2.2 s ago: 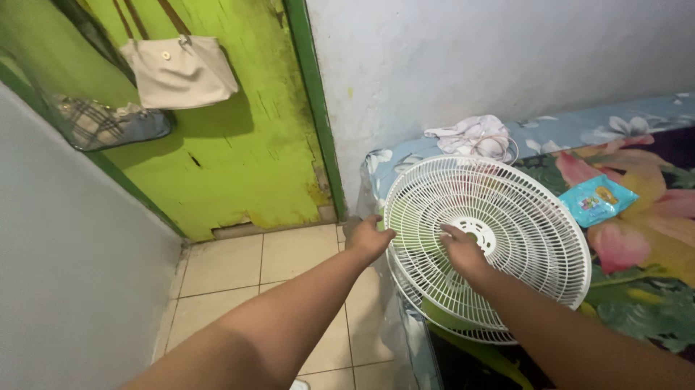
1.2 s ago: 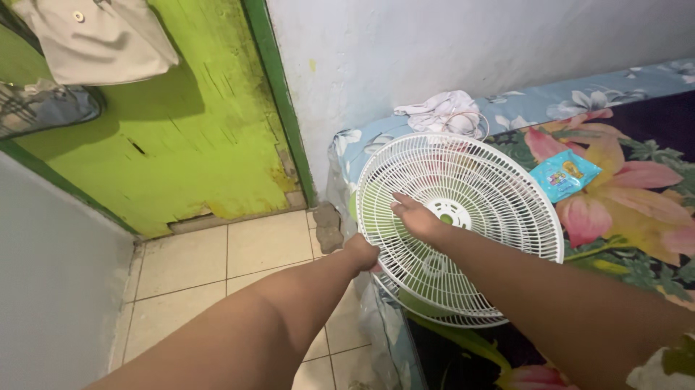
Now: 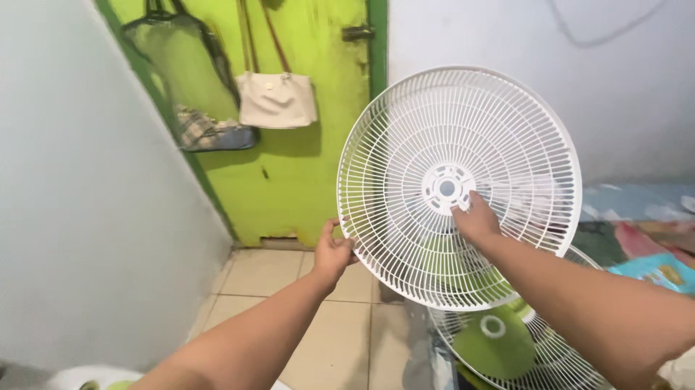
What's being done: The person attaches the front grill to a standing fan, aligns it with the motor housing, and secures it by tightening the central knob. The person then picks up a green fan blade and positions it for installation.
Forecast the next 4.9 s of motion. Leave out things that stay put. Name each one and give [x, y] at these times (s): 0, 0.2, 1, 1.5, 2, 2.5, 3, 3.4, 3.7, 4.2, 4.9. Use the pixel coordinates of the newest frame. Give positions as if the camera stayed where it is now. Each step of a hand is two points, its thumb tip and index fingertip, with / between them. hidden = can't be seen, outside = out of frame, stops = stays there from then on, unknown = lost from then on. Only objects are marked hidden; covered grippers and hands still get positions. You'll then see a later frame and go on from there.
white round fan grill: [453, 187] [421, 179] [271, 196] [171, 210] [109, 228] [50, 245] [8, 262] [9, 272] outside outside outside
left hand: [353, 240]/[346, 222] [321, 242]/[312, 222] [142, 295]/[124, 271] [15, 350]/outside outside outside outside outside outside outside outside
right hand: [454, 208]/[475, 191] [431, 197]/[451, 174] [297, 160]/[319, 126] [237, 167]/[249, 120] [212, 159]/[230, 103] [189, 167]/[207, 119] [155, 179]/[177, 131] [148, 189]/[173, 141] [144, 195]/[167, 145] [130, 181]/[153, 134] [127, 193]/[144, 142]

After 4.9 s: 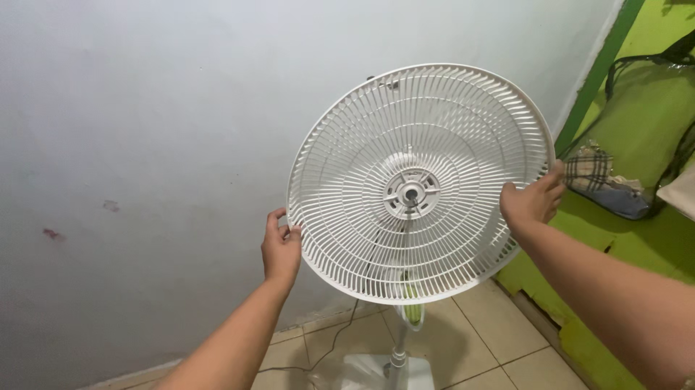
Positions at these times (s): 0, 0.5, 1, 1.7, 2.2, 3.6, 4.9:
white round fan grill: [415, 190] [402, 184] [412, 189] [421, 186] [420, 185] [428, 184] [419, 188]
left hand: [296, 228]/[286, 212] [311, 224]/[292, 207] [394, 187]/[411, 216] [406, 183]/[420, 209] [389, 183]/[415, 209] [426, 189]/[437, 203] [420, 198]/[424, 205]
right hand: [511, 188]/[565, 162] [492, 185]/[541, 160] [413, 190]/[413, 212] [421, 196]/[417, 209] [425, 194]/[415, 203] [455, 189]/[475, 183] [424, 215]/[421, 186]

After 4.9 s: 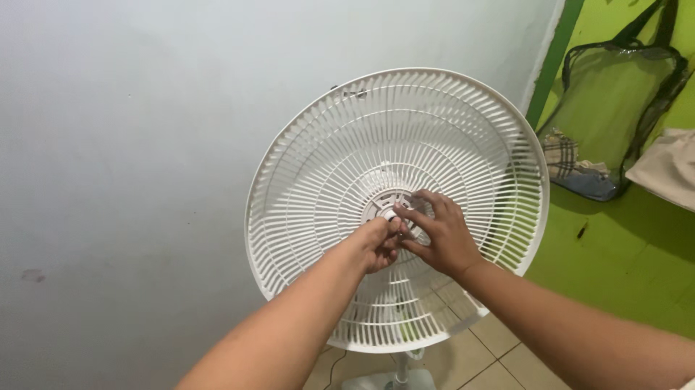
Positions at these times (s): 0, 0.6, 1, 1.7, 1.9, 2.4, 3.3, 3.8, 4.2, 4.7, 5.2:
white round fan grill: [395, 212] [397, 209] [402, 208] [404, 209] [402, 211] [399, 212] [403, 210] [416, 218] [417, 216] [408, 211] [406, 210]
left hand: [398, 221]/[403, 228] [400, 220]/[403, 222] [405, 222]/[409, 224] [403, 207]/[418, 223] [405, 206]/[423, 220] [407, 220]/[410, 224] [388, 237]/[405, 261] [378, 245]/[407, 258] [396, 212]/[431, 226] [390, 203]/[425, 229] [395, 225]/[413, 242]
right hand: [404, 242]/[398, 211] [406, 240]/[399, 205] [405, 237]/[406, 202] [407, 235]/[419, 188] [405, 243]/[409, 189] [407, 246]/[408, 187] [394, 215]/[402, 240] [407, 223]/[406, 236] [407, 218]/[409, 238] [412, 223]/[408, 243] [407, 207]/[404, 229]

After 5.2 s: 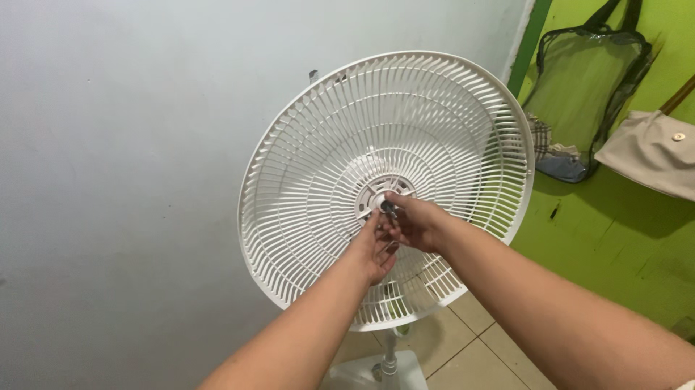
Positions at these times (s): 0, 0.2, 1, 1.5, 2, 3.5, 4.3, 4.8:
left hand: [375, 212]/[393, 227] [387, 215]/[394, 224] [366, 95]/[363, 41] [332, 94]/[326, 77] [281, 132]/[291, 117] [371, 237]/[402, 193] [388, 201]/[398, 222] [387, 217]/[389, 223]
right hand: [386, 193]/[384, 215] [390, 195]/[387, 208] [387, 195]/[389, 213] [386, 192]/[386, 212] [382, 195]/[390, 211] [386, 201]/[388, 215] [396, 206]/[395, 224] [382, 204]/[415, 192]

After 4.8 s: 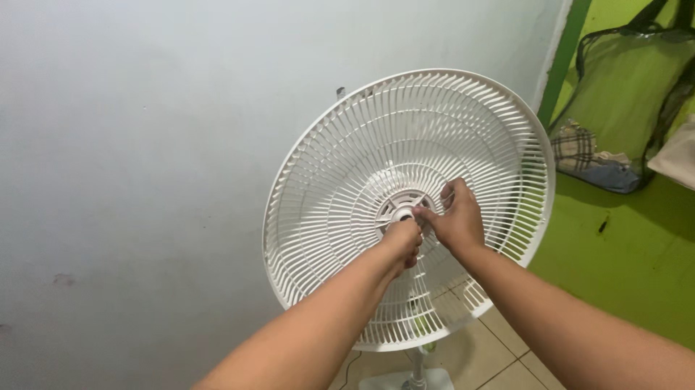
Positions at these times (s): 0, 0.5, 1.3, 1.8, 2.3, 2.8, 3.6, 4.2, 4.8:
left hand: [417, 225]/[419, 231] [413, 226]/[415, 229] [416, 224]/[426, 235] [414, 222]/[423, 232] [413, 225]/[419, 227] [405, 222]/[409, 225] [413, 223]/[415, 231] [420, 235]/[422, 230] [396, 236]/[397, 245]
right hand: [412, 212]/[445, 199] [405, 240]/[402, 205] [406, 243]/[403, 209] [406, 240]/[416, 200] [409, 224]/[417, 175] [414, 237]/[447, 210] [403, 233]/[439, 188] [403, 226]/[413, 167] [422, 226]/[440, 179]

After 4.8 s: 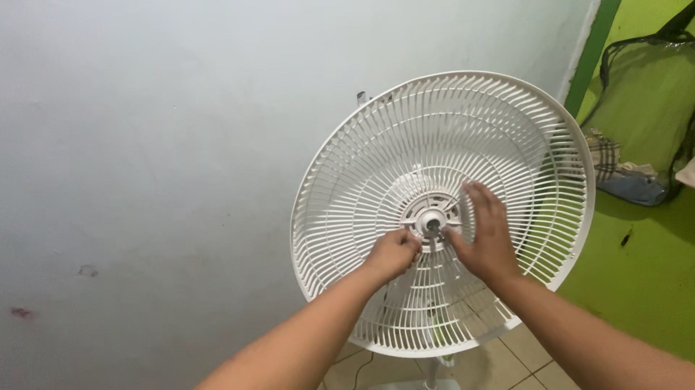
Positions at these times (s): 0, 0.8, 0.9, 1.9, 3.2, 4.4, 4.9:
white round fan grill: [435, 218] [415, 216] [410, 218] [420, 211] [420, 216] stops
left hand: [417, 241]/[417, 250] [364, 222]/[360, 204] [339, 220]/[331, 198] [323, 285]/[315, 281] [417, 239]/[433, 185] [410, 235]/[410, 185] [423, 228]/[417, 248]
right hand: [445, 232]/[465, 186] [506, 228]/[533, 197] [517, 226]/[548, 196] [537, 132]/[538, 120] [417, 214]/[416, 233] [412, 225]/[414, 239] [421, 234]/[430, 260]

